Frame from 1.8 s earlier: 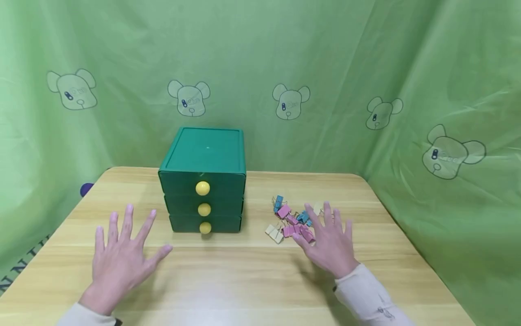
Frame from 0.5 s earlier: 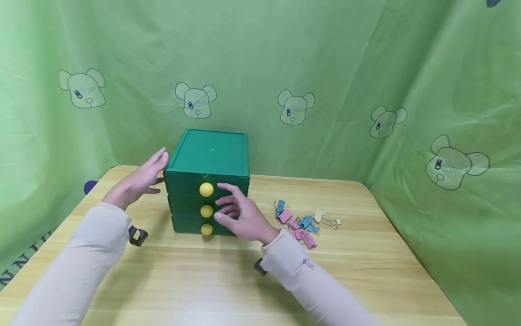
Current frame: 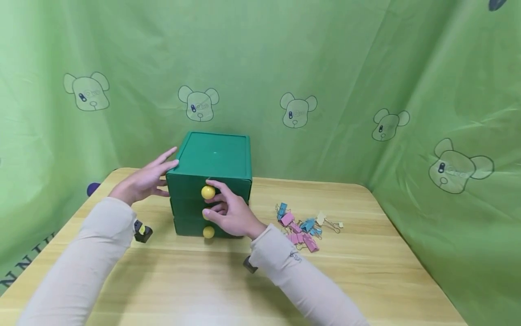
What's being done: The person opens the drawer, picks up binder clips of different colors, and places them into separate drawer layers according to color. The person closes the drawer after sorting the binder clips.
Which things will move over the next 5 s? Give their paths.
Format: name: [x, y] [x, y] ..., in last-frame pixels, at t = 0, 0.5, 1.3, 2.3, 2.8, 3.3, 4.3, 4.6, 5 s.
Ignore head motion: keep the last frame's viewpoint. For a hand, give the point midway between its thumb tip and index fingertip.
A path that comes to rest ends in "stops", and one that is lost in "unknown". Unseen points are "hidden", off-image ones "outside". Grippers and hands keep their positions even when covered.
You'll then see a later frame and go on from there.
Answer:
green drawer with yellow knob: [208, 187] [209, 188] [207, 196] [205, 203] [203, 208] [203, 213] [202, 219] stops
right hand: [218, 196] [218, 198] [216, 212] [212, 230] [211, 241] [210, 251] [210, 263] stops

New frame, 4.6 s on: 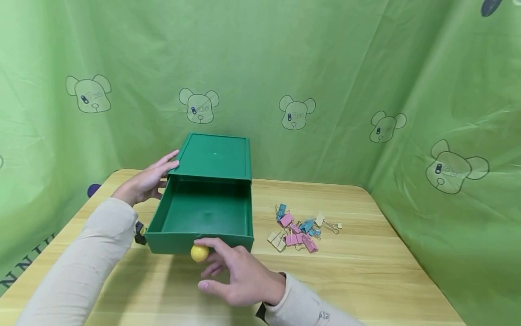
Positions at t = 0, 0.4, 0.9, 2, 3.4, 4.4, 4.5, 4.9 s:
right hand: [210, 262] [210, 262] [215, 261] [255, 226] [283, 221] [287, 243] stops

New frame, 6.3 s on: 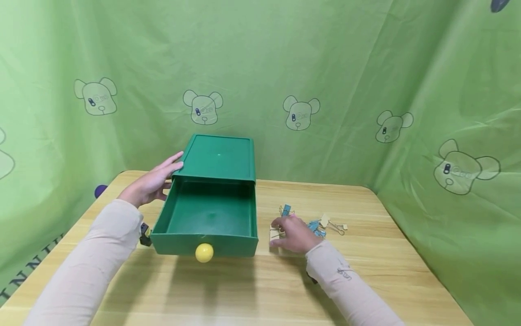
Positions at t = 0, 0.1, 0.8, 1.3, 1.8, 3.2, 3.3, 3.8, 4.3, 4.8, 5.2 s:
large yellow binder clip: [275, 235] [275, 234] [274, 229] [274, 222] [275, 217] [275, 202] [275, 201] [274, 196] [271, 190] [264, 184] [257, 182]
right hand: [284, 234] [283, 233] [282, 227] [282, 221] [283, 216] [284, 203] [283, 203] [283, 197] [279, 191] [273, 187] [267, 184]

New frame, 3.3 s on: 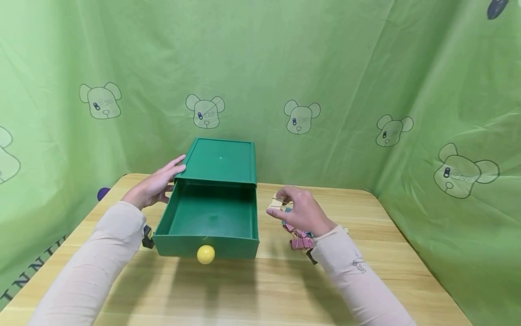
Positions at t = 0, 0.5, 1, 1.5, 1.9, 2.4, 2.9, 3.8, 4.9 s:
large yellow binder clip: [276, 204] [275, 198] [272, 192] [265, 187] [258, 184] [251, 183] [245, 186] [235, 193] [233, 201]
right hand: [284, 205] [284, 200] [280, 194] [274, 189] [268, 187] [260, 186] [254, 187] [244, 195] [242, 203]

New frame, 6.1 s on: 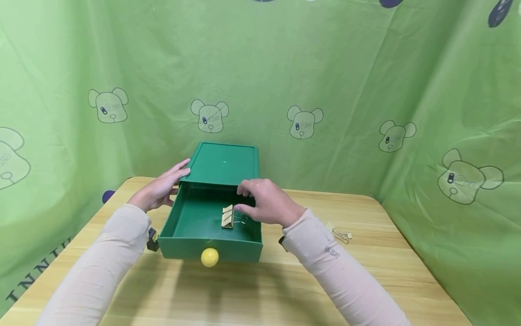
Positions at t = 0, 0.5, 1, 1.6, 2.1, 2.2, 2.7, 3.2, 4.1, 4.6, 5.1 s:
right hand: [250, 201] [260, 195] [272, 191] [298, 190] [322, 194] [327, 195] [338, 203] [341, 213] [337, 225] [336, 230] [338, 230]

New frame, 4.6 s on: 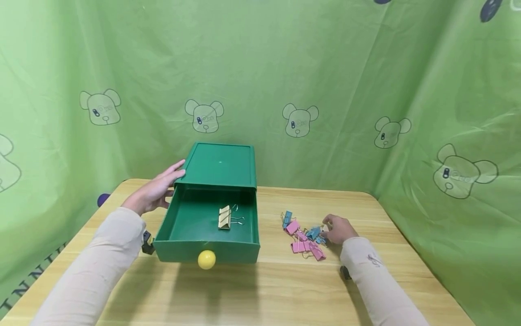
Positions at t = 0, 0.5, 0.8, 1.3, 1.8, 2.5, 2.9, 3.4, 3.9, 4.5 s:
yellow binder clip: [326, 227] [327, 227] [328, 226] [330, 225] [330, 220] [326, 214] [323, 211] [317, 205] [307, 198] [284, 188]
right hand: [334, 228] [335, 228] [336, 227] [337, 224] [338, 219] [336, 212] [333, 208] [327, 204] [317, 199] [294, 192]

